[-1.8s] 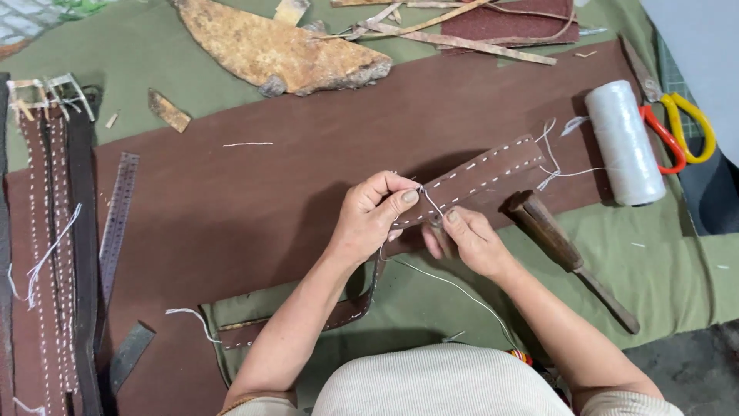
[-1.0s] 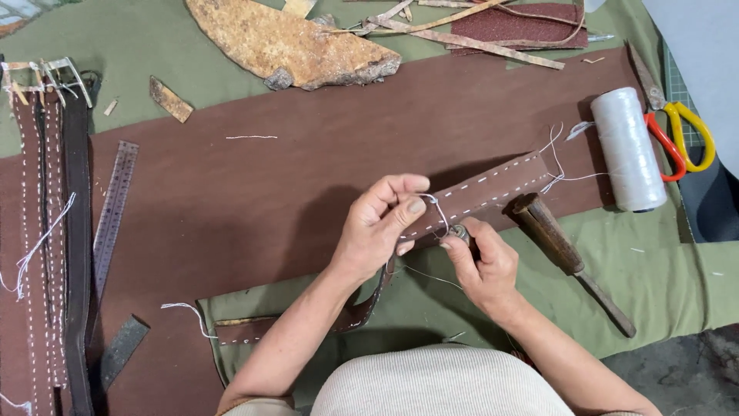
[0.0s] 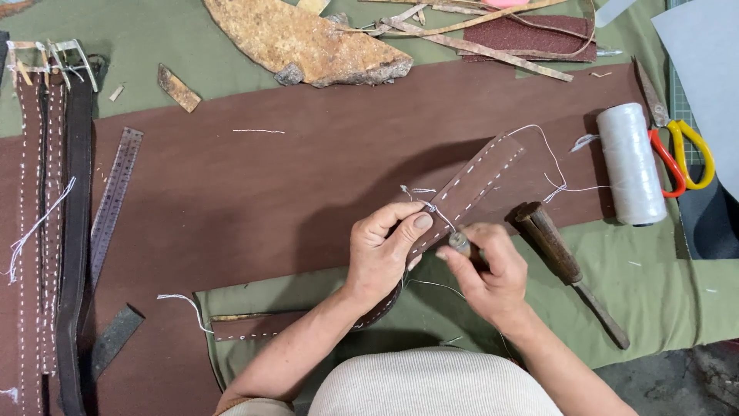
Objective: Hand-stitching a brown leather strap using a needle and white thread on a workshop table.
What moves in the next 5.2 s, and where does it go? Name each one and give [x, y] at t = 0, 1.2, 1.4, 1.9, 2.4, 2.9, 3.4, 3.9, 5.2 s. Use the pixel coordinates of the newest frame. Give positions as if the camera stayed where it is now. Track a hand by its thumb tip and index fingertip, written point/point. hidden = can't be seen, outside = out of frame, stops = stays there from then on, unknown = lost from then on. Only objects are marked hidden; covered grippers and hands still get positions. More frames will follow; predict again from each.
brown stitched leather strap: [432, 231] [433, 245] [437, 255] [416, 223] [393, 195] [400, 200] [405, 201] [415, 221] [431, 242]
small wooden-handled stitching awl: [460, 243] [455, 276] [463, 290] [457, 271] [460, 240] hidden hidden hidden [477, 263]
white stitching thread: [445, 218] [453, 237] [459, 243] [449, 216] [417, 191] [423, 191] [427, 217] [454, 215] [479, 238]
left hand: [426, 218]/[428, 212] [429, 227]/[436, 227] [433, 234]/[442, 233] [413, 209]/[422, 194] [382, 176]/[388, 185] [394, 181]/[398, 190] [398, 183]/[400, 184] [414, 197]/[410, 189] [449, 263]/[435, 207]
right hand: [443, 250]/[459, 234] [449, 285]/[444, 292] [468, 297]/[448, 310] [444, 285]/[452, 266] [449, 247]/[469, 222] [422, 205]/[426, 191] [432, 234]/[429, 235] [432, 230]/[440, 257] [501, 216]/[501, 236]

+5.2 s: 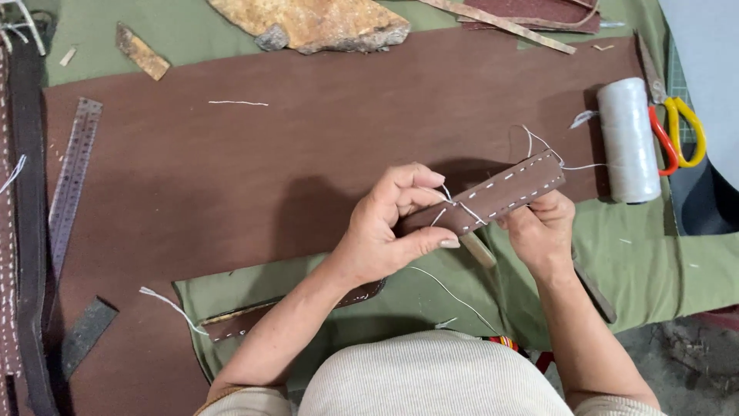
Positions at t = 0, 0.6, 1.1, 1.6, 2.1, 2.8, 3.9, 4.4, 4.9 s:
brown stitched leather strap: [432, 220] [440, 215] [444, 222] [440, 210] [440, 213] [432, 206] [456, 223] [457, 221] [417, 225]
white stitching thread: [473, 215] [534, 195] [559, 198] [525, 218] [462, 209] [498, 241] [477, 215] [446, 195] [446, 195]
left hand: [450, 241]/[436, 182] [442, 229]/[427, 179] [453, 240]/[437, 184] [446, 223]/[429, 171] [450, 228]/[433, 174] [441, 219]/[427, 168] [439, 219]/[442, 227] [446, 225]/[440, 220] [411, 240]/[404, 216]
right hand: [497, 192]/[496, 212] [577, 195]/[589, 198] [618, 193]/[620, 202] [588, 220]/[592, 225] [461, 226]/[463, 230] [666, 212]/[660, 233] [500, 206]/[502, 189] [468, 233]/[462, 211] [464, 226]/[461, 216]

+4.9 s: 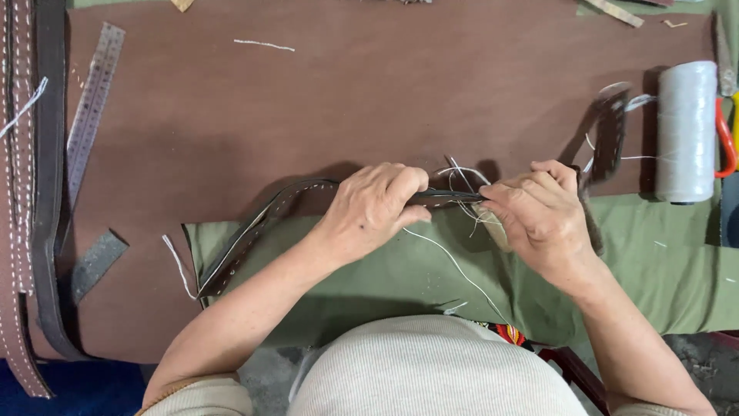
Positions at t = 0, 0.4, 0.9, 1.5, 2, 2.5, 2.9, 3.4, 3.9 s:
brown stitched leather strap: [434, 198] [422, 198] [445, 194] [453, 194] [464, 190] [460, 178] [444, 143] [442, 151] [447, 149]
white stitching thread: [464, 172] [464, 172] [464, 172] [464, 172] [464, 172] [471, 200] [452, 161] [450, 168] [547, 180]
left hand: [425, 213]/[422, 185] [403, 202]/[407, 192] [439, 202]/[434, 197] [441, 191]/[442, 188] [451, 186]/[454, 182] [445, 166]/[442, 175] [435, 132]/[424, 144] [435, 142]/[435, 143] [439, 139]/[439, 140]
right hand: [485, 205]/[484, 193] [488, 201]/[487, 193] [483, 200]/[485, 193] [479, 195]/[482, 187] [517, 193]/[517, 182] [489, 202]/[475, 199] [738, 152]/outside [471, 159]/[467, 163] [622, 139]/[612, 159]

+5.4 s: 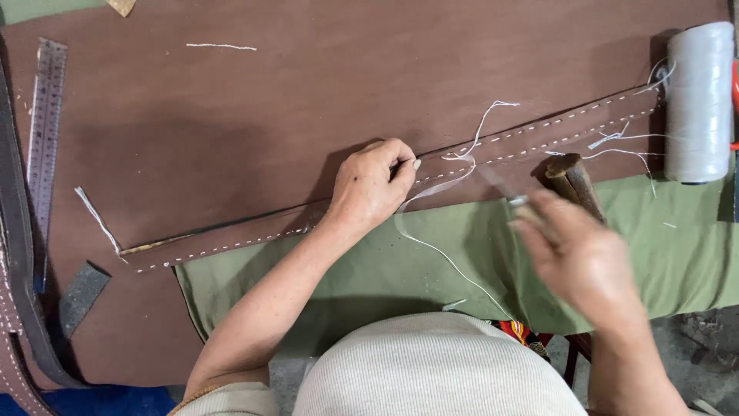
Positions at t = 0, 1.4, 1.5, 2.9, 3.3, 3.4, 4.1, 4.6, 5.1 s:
brown stitched leather strap: [425, 170] [445, 173] [444, 174] [456, 218] [477, 238] [484, 247] [483, 248] [493, 247] [491, 242]
small wooden-handled stitching awl: [523, 211] [522, 246] [510, 250] hidden hidden hidden hidden hidden hidden
white stitching thread: [448, 183] [448, 183] [448, 183] [448, 183] [448, 183] [531, 207] [518, 206] [527, 210] [520, 204]
left hand: [405, 167]/[407, 173] [439, 153]/[447, 153] [437, 154]/[447, 155] [460, 203]/[463, 205] [473, 219]/[475, 223] [479, 226]/[480, 230] [484, 221]/[482, 232] [489, 235]/[491, 234] [483, 228]/[482, 232]
right hand: [518, 229]/[533, 197] [448, 235]/[445, 207] [446, 232]/[439, 208] [463, 216]/[458, 202] [516, 245]/[497, 225] [512, 217]/[495, 206] [513, 214]/[506, 204] [517, 219]/[508, 206] [537, 213]/[505, 207]

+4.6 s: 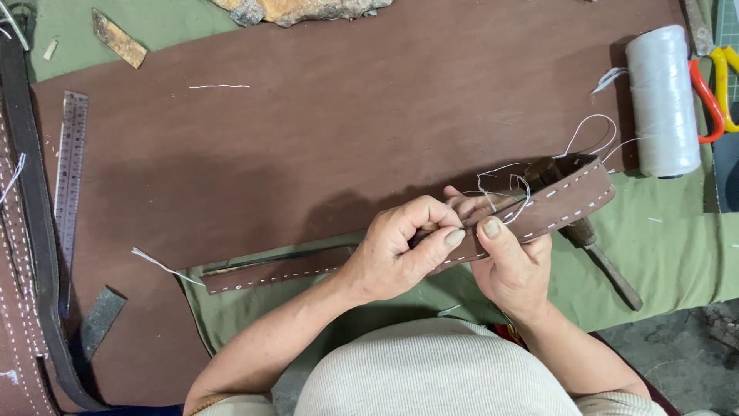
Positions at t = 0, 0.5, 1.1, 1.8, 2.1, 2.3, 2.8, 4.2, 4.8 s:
right hand: [484, 220]/[476, 209] [501, 213]/[473, 210] [478, 218]/[468, 222] [482, 214]/[471, 224] [499, 214]/[463, 236] [498, 217]/[465, 239] [498, 225]/[466, 241] [493, 222]/[465, 230] [485, 219]/[458, 230]

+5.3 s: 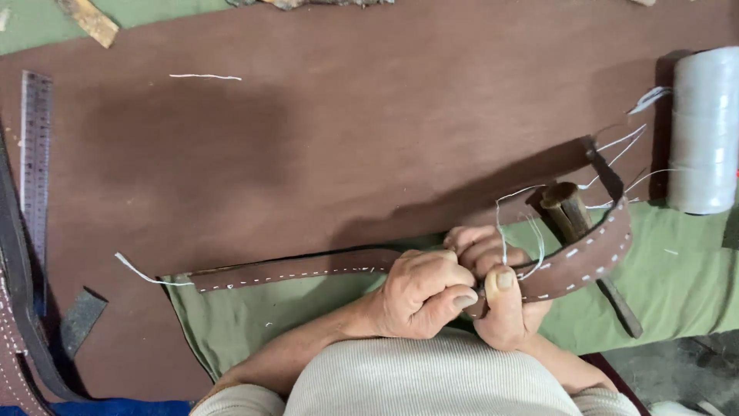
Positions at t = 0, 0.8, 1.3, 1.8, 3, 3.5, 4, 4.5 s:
brown stitched leather strap: [478, 300] [479, 302] [478, 302] [482, 301] [460, 258] [446, 264] [464, 262] [471, 257]
white stitching thread: [510, 263] [512, 267] [512, 277] [518, 286] [521, 233] [472, 257] [487, 262] [516, 264]
left hand: [467, 295]/[466, 288] [469, 295]/[469, 294] [467, 289]/[473, 293] [471, 285]/[475, 290] [475, 277]/[464, 256] [445, 242]/[451, 251] [459, 247]/[464, 258] [464, 243]/[469, 255]
right hand: [500, 274]/[478, 286] [505, 275]/[488, 285] [503, 262]/[479, 280] [522, 267]/[479, 287] [503, 234]/[472, 254] [512, 306]/[502, 286] [498, 264]/[494, 261] [527, 265]/[521, 250]

